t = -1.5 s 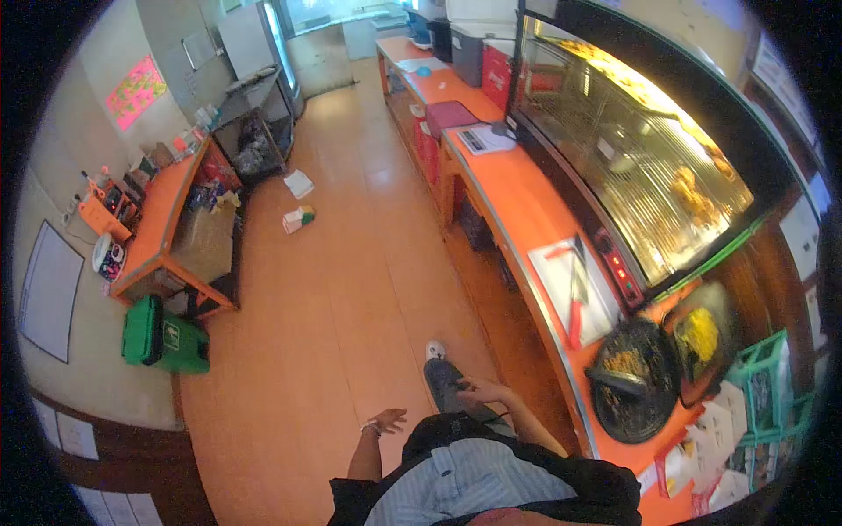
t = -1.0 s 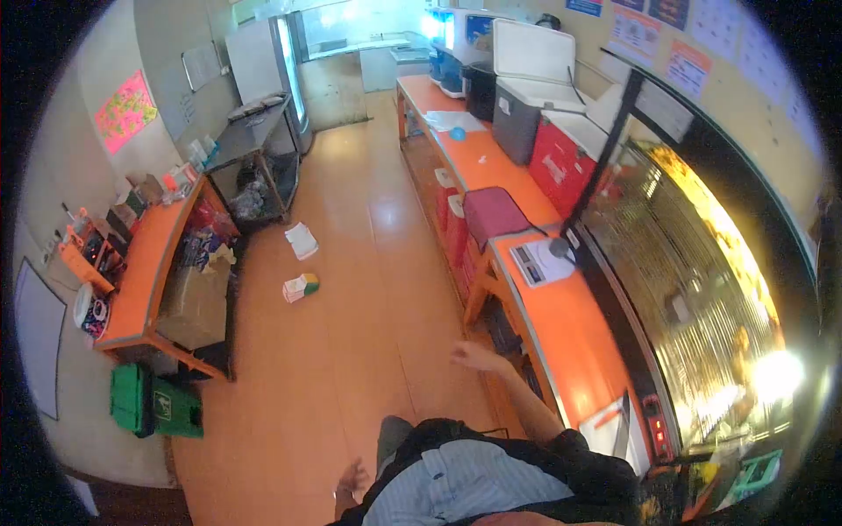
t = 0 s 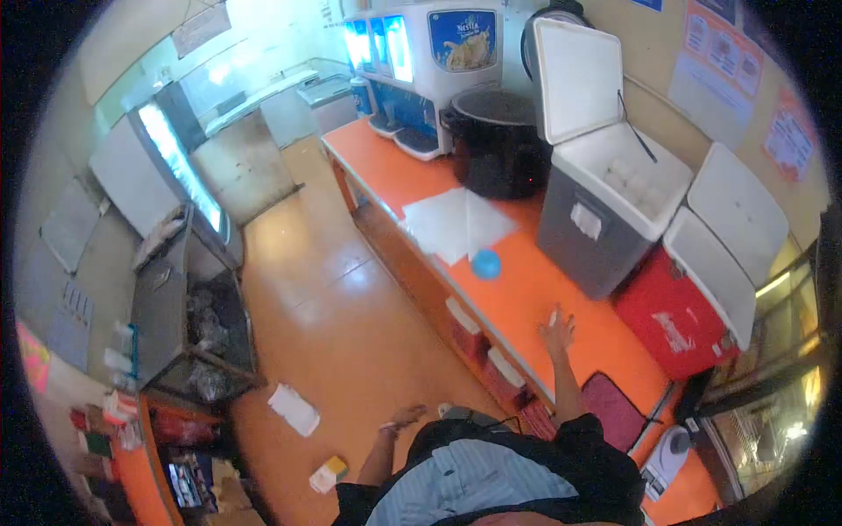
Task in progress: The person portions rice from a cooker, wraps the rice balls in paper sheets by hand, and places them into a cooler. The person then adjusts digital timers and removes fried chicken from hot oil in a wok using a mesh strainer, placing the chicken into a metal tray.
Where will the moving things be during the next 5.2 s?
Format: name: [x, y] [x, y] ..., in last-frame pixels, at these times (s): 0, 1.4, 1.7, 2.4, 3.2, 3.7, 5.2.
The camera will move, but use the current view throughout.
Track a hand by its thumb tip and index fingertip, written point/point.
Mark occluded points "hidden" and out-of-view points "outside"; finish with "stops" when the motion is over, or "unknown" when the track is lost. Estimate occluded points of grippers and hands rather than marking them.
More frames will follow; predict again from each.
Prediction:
small light blue cup: [485, 264] [497, 248] [501, 261] [464, 213] [418, 109] [425, 135] [436, 102]
blue rice scoop: hidden [482, 131] [482, 131] [482, 131] [482, 131] [484, 146] [510, 126]
stack of white paper sheets: [454, 224] [461, 245] [455, 234] [448, 222] [449, 196] stops
left hand: [424, 408]/[425, 404] [495, 237]/[513, 225] [486, 220]/[495, 215] [415, 201]/[418, 199] [419, 115]/[419, 101] [422, 126]/[423, 127] [435, 107]/[430, 95]
right hand: [543, 324]/[556, 304] [501, 241]/[504, 248] [511, 259]/[507, 258] [476, 211]/[466, 210] [471, 97]/[480, 100] [486, 158]/[496, 160] [519, 131]/[521, 124]

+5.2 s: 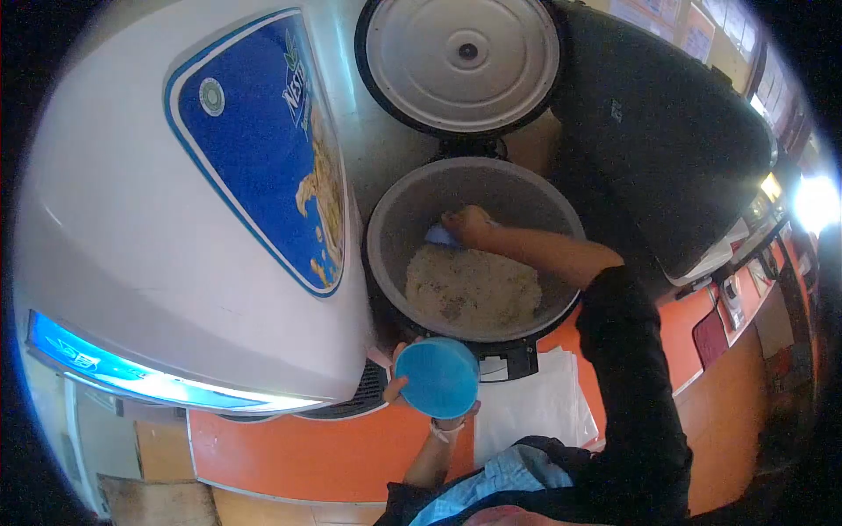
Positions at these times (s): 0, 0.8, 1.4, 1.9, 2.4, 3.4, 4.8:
small light blue cup: [437, 377] [429, 313] [460, 243] [457, 250] [451, 248] [407, 254] [451, 257]
blue rice scoop: [442, 235] [485, 266] [490, 152] [471, 192] [467, 188] [474, 306] [456, 196]
molded white rice portion: hidden [479, 266] [460, 226] [447, 235] [446, 237] [400, 246] [442, 246]
left hand: [487, 398]/[402, 379] [466, 334]/[381, 286] [485, 256]/[392, 199] [482, 266]/[406, 186] [475, 269]/[398, 191] [444, 270]/[350, 219] [471, 265]/[392, 208]
right hand: [462, 230]/[443, 214] [522, 276]/[499, 256] [531, 181]/[515, 145] [509, 220]/[490, 180] [499, 232]/[481, 208] [513, 300]/[484, 285] [486, 224]/[472, 184]

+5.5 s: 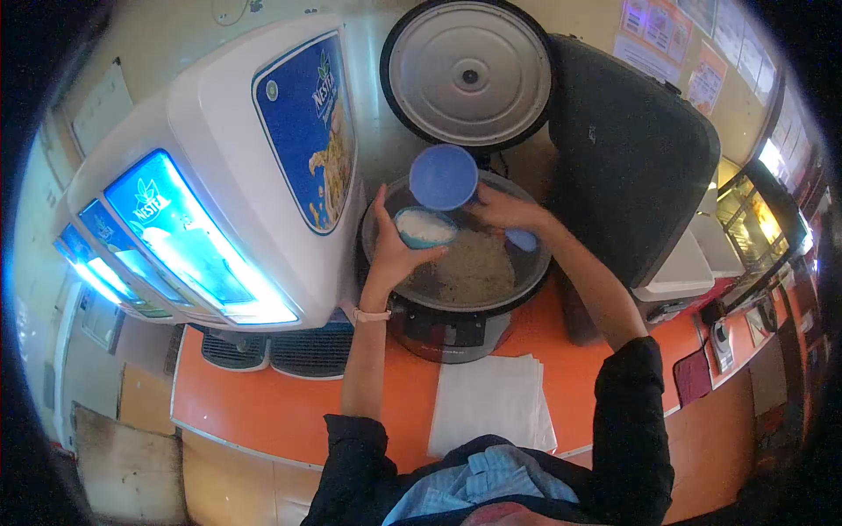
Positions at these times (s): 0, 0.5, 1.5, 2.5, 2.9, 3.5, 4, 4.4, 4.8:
small light blue cup: [425, 230] [404, 235] [471, 210] [482, 405] [563, 397] [566, 410] stops
blue rice scoop: [443, 178] [431, 206] [449, 274] stops
molded white rice portion: [425, 226] [398, 229] [470, 202] [488, 369] [490, 408] stops
left hand: [443, 251]/[382, 185] [428, 248]/[368, 186] [484, 229]/[436, 164] [458, 428]/[459, 409] [484, 466]/[502, 448] [478, 450]/[480, 442] [448, 441]/[459, 420] [458, 437]/[469, 430] [456, 440]/[458, 438]
right hand: [462, 206]/[458, 170] [452, 231]/[444, 204] [506, 202]/[469, 198] [478, 424]/[479, 397] [550, 402]/[575, 384] [521, 447]/[522, 437] [535, 418]/[533, 420] [536, 435]/[535, 429] [537, 429]/[535, 427]

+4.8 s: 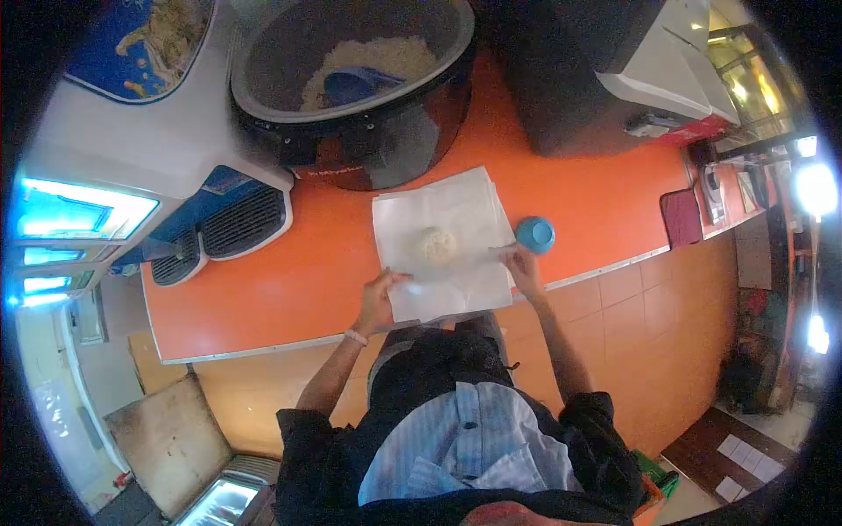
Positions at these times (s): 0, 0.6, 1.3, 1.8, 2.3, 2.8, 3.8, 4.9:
left hand: [404, 283]/[407, 281] [385, 263]/[378, 270] [396, 211]/[394, 195] [412, 249]/[415, 239] [417, 242]/[421, 235] [396, 263]/[405, 256] [410, 248]/[406, 233] [408, 231]/[408, 219]
right hand: [500, 260]/[498, 257] [432, 288]/[422, 260] [436, 286]/[424, 253] [435, 282]/[418, 251] [434, 274]/[424, 244] [460, 256]/[455, 248] [455, 249]/[461, 238] [445, 234]/[451, 219]

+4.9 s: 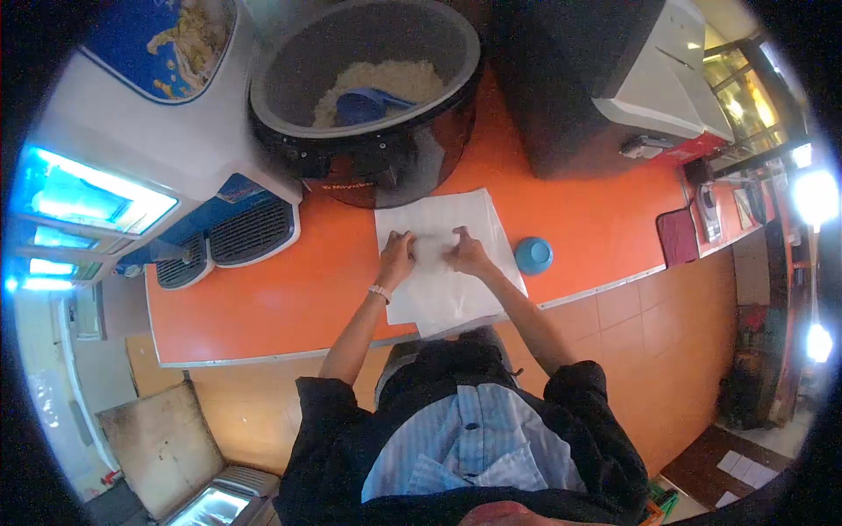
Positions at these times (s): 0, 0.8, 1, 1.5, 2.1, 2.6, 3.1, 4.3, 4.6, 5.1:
small light blue cup: [533, 255] [533, 255] [533, 255] [533, 255] [533, 255] [542, 257] [472, 230] [288, 177] [277, 147] [309, 41]
blue rice scoop: [360, 107] [360, 107] [360, 107] [360, 107] [360, 107] [360, 107] [363, 108] [375, 131] [380, 112] [306, 6]
white paper wrapper sheet: [432, 250] [595, 217] [628, 203] [656, 81] [630, 139] hidden hidden hidden hidden hidden
molded white rice portion: hidden hidden hidden hidden hidden hidden hidden hidden [376, 114] [304, 29]
left hand: [411, 248]/[412, 236] [577, 212]/[578, 214] [611, 196]/[620, 197] [609, 217]/[593, 191] [597, 234]/[585, 205] [550, 279]/[541, 239] [495, 256]/[463, 199] [331, 201]/[263, 169] [297, 169]/[223, 169] [332, 48]/[246, 23]
right hand: [447, 252]/[453, 238] [594, 218]/[596, 203] [627, 205]/[630, 187] [661, 85]/[645, 58] [626, 133]/[608, 123] [696, 97]/[684, 85] [387, 98]/[386, 86] [385, 116]/[368, 113] [405, 100]/[375, 95] outside

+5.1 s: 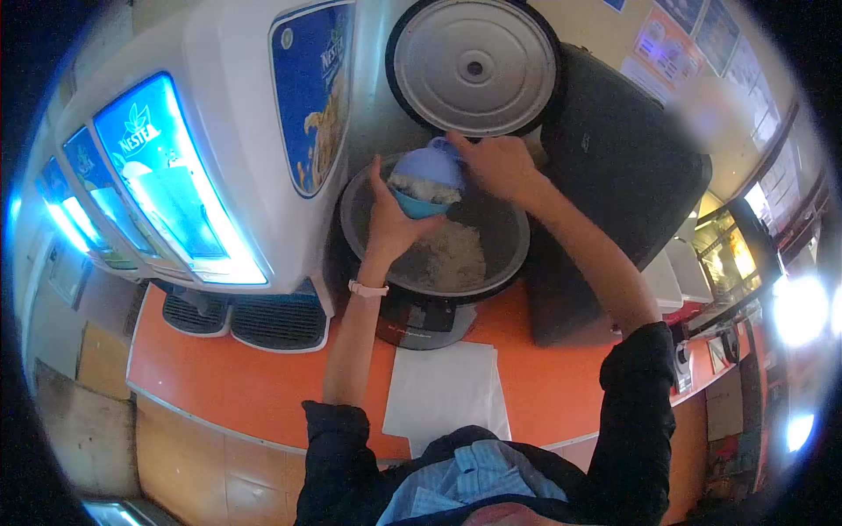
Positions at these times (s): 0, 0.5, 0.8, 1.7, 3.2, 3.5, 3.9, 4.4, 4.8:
small light blue cup: [422, 200] [422, 220] [415, 203] [412, 207] [494, 346] [469, 385] [439, 385] [531, 395] [539, 409]
blue rice scoop: [429, 166] [436, 190] [461, 179] [437, 171] [417, 264] stops
molded white rice portion: [425, 189] [419, 194] [415, 196] [410, 203] [489, 345] [472, 361] [456, 375] [442, 386] [442, 386]
left hand: [441, 219]/[383, 156] [440, 231]/[398, 161] [432, 227]/[391, 162] [432, 230]/[385, 158] [511, 382]/[464, 300] [425, 430]/[414, 402] [425, 453]/[431, 429] [452, 425]/[458, 421] [450, 430]/[455, 417]
right hand: [472, 164]/[454, 134] [449, 220]/[450, 186] [471, 217]/[464, 197] [460, 214]/[452, 185] [527, 321]/[481, 321] [464, 390]/[468, 367] [427, 398]/[439, 372] [517, 401]/[542, 383] [520, 415]/[541, 399]

